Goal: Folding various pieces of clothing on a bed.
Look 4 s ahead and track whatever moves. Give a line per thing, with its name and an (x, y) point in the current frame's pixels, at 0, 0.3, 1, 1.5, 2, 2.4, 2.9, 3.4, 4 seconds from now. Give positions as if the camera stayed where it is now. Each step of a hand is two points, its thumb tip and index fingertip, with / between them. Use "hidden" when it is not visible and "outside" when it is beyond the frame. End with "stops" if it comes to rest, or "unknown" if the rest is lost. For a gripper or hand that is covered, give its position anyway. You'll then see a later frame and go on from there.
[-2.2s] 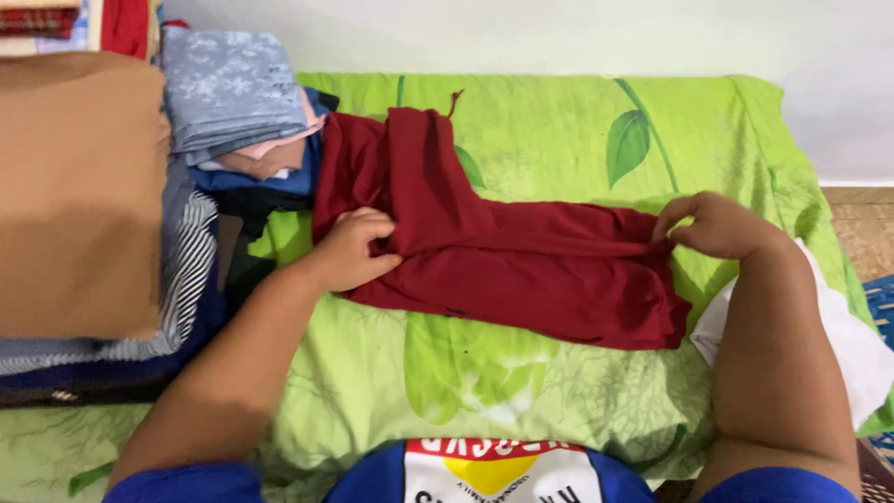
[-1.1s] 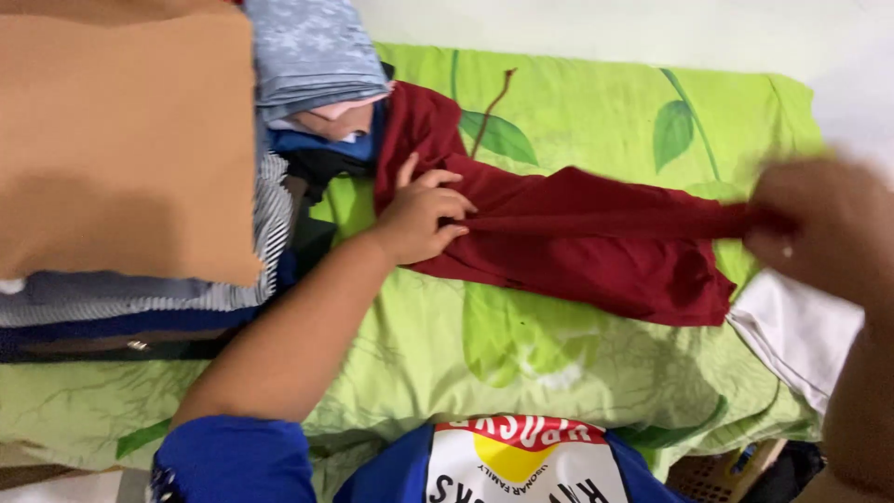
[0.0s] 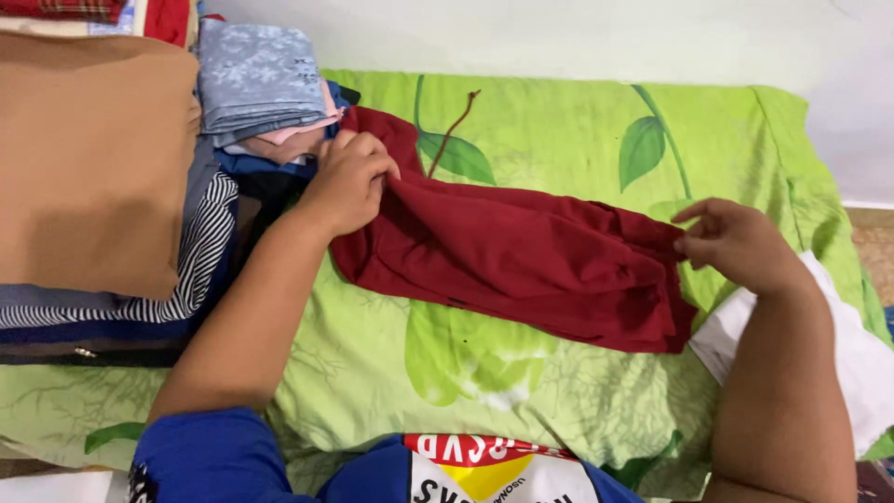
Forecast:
dark red zip hoodie: (510, 254) (510, 252) (502, 244) (506, 248) (497, 247) (505, 245) (489, 238) (499, 253) (503, 252)
left hand: (380, 185)/(392, 184) (426, 195)/(432, 187) (455, 209)/(444, 214) (458, 219)/(449, 204) (449, 203)/(441, 203) (442, 197)/(439, 203) (509, 254)/(520, 226) (402, 175)/(383, 144) (373, 153)/(352, 133)
right hand: (678, 243)/(675, 222) (655, 233)/(660, 213) (633, 250)/(646, 264) (631, 227)/(642, 225) (614, 233)/(618, 222) (681, 205)/(708, 193) (592, 238)/(597, 203) (610, 243)/(660, 198) (616, 275)/(627, 203)

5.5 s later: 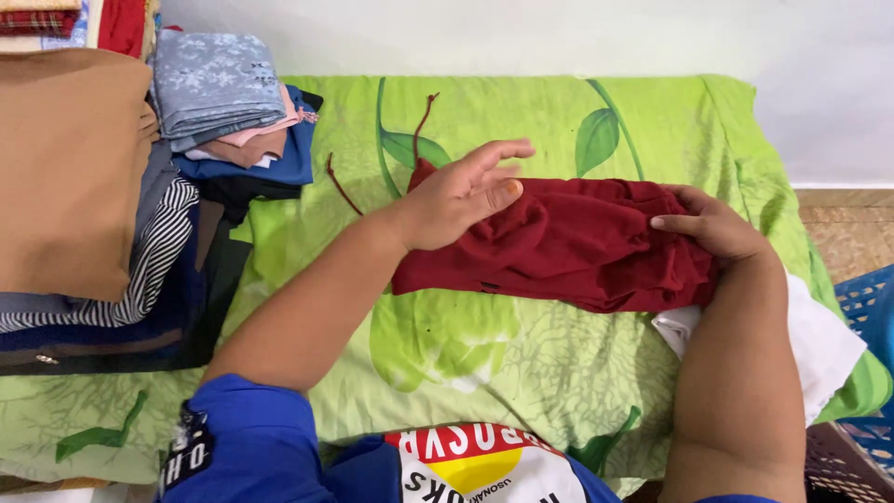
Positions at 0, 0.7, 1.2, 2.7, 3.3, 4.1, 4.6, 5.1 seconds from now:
dark red zip hoodie: (559, 240) (568, 236) (484, 232) (485, 229) (494, 236) stops
left hand: (507, 183)/(518, 157) (534, 255)/(541, 215) (459, 201)/(454, 162) (432, 149)/(424, 123) (503, 232)/(475, 166) (510, 239)/(502, 202) (508, 236)/(496, 203) (507, 240)/(502, 211)
right hand: (656, 219)/(650, 192) (660, 192)/(641, 159) (570, 183)/(571, 172) (487, 283)/(479, 240) (494, 220)/(533, 168) (504, 186)/(504, 182) (515, 190)/(511, 187) (617, 138)/(611, 133)

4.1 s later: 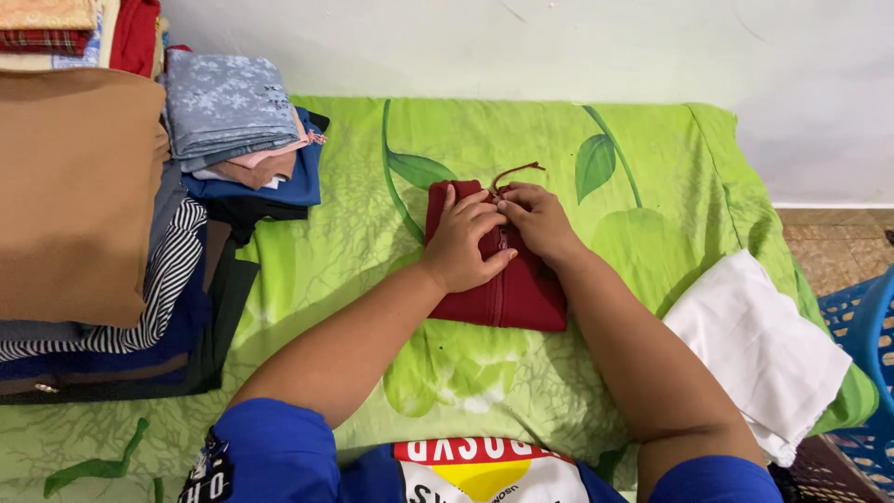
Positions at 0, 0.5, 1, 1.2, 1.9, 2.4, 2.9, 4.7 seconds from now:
dark red zip hoodie: (500, 258) (501, 260) (498, 257) (498, 258) (493, 255) (494, 257) (503, 251) outside
left hand: (511, 256)/(503, 220) (509, 253)/(498, 221) (508, 256)/(502, 228) (507, 254)/(503, 227) (466, 209)/(464, 212) (492, 239)/(488, 193) (475, 219)/(452, 222) outside
right hand: (503, 204)/(502, 200) (514, 208)/(510, 205) (614, 160)/(609, 155) (627, 181)/(611, 176) (556, 279)/(550, 268) (491, 247)/(500, 195) (526, 243)/(538, 193) outside

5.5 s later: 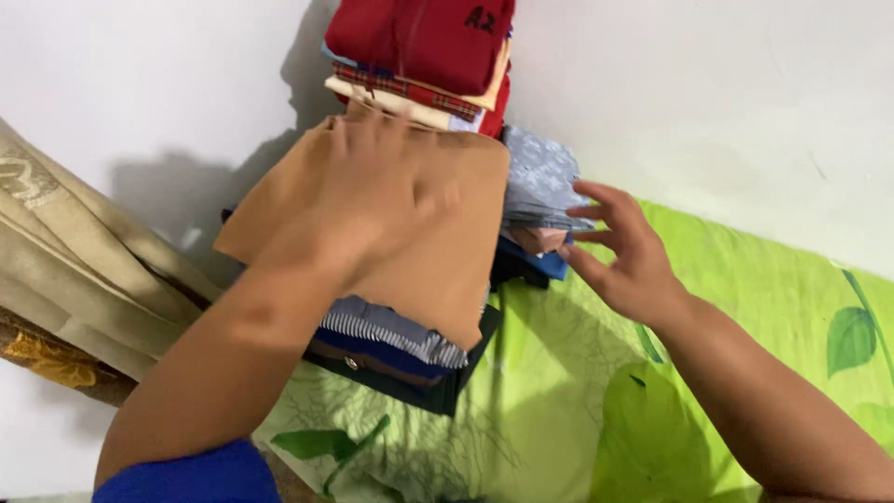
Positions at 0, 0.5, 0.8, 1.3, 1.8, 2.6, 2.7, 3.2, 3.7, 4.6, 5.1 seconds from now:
small white pants: outside outside outside outside outside (838, 469) (789, 457) (720, 435) (754, 428) (712, 446) (712, 446)
left hand: (440, 191)/(423, 132) (466, 286)/(446, 212) (679, 496)/(686, 415) outside/(721, 473) outside/(797, 484) (637, 341)/(635, 301) (614, 338)/(615, 287) (672, 465)/(671, 430) (529, 321)/(529, 304) (595, 393)/(614, 349) (603, 413)/(595, 345)
right hand: (568, 251)/(583, 186) (687, 460)/(685, 397) outside/(841, 478) outside outside outside outside (817, 473)/(850, 470) outside (866, 468)/(888, 431) (802, 469)/(842, 431)

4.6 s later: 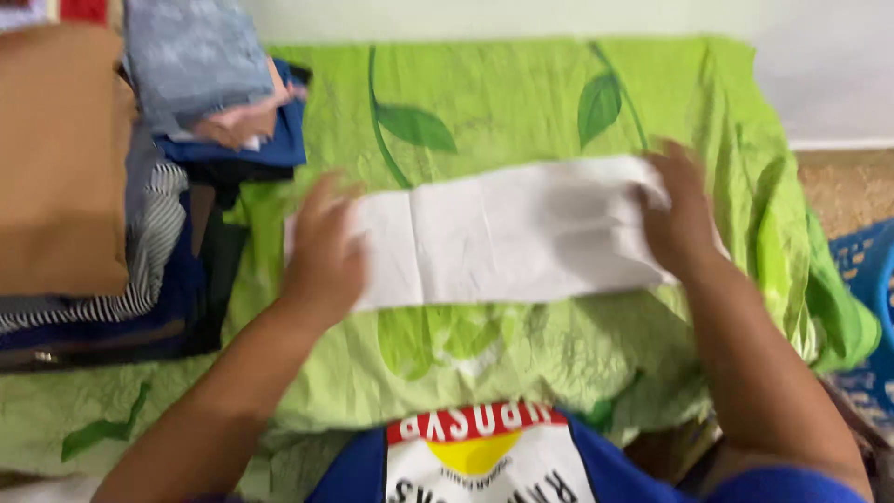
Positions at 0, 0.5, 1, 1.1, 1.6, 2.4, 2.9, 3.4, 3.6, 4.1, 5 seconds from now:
small white pants: (503, 235) (503, 235) (491, 231) (486, 226) (433, 202) (541, 196) (546, 191) (492, 211) (481, 212) (479, 209) (448, 217)
left hand: (362, 239)/(357, 189) (397, 253)/(373, 194) (308, 240)/(277, 219) (304, 243)/(285, 227) (209, 193)/(213, 178) (589, 161)/(582, 131) (548, 249)/(513, 172) (418, 158)/(446, 173) (452, 214)/(415, 175) (444, 220)/(413, 178) (459, 226)/(442, 178)
right hand: (621, 192)/(634, 152) (579, 218)/(608, 170) (655, 204)/(685, 194) (651, 205)/(672, 192) (630, 155)/(624, 125) (630, 141)/(610, 138) (617, 175)/(619, 123) (495, 184)/(485, 154) (473, 210)/(467, 164) (494, 199)/(518, 186) (450, 261)/(428, 215)

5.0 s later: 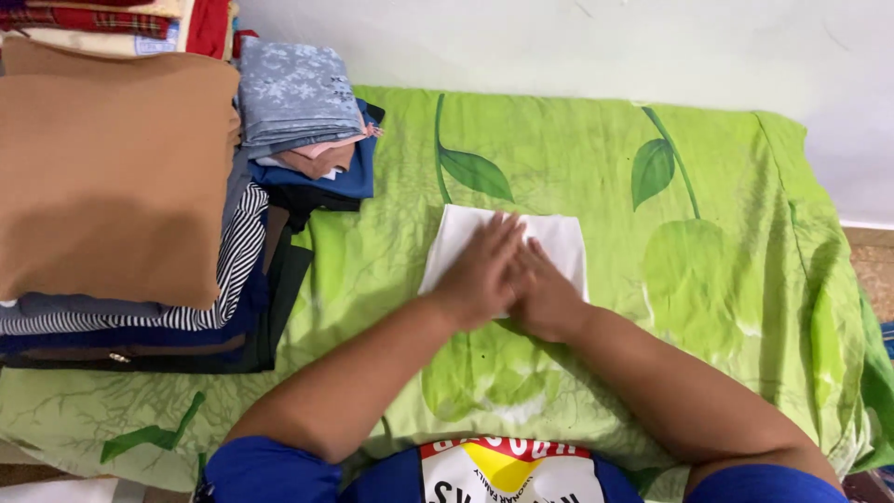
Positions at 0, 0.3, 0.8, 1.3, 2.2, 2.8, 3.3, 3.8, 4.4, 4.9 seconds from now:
small white pants: (506, 258) (507, 258) (513, 256) (513, 262) (517, 255) (519, 261) (513, 259) (524, 253) (542, 245) (460, 277)
left hand: (519, 268)/(508, 221) (515, 275)/(488, 211) (444, 301)/(425, 273) (434, 303)/(429, 299) (439, 302)/(427, 294) (460, 278)/(434, 271) (515, 277)/(504, 221) (500, 239)/(445, 192) (495, 225)/(494, 206) (321, 352)/(336, 252)
right hand: (502, 301)/(486, 253) (509, 275)/(521, 222) (574, 291)/(587, 273) (599, 302)/(590, 300) (595, 294)/(595, 289) (604, 297)/(602, 282) (510, 282)/(514, 232) (544, 239)/(584, 194) (596, 226)/(584, 217) (543, 235)/(536, 204)

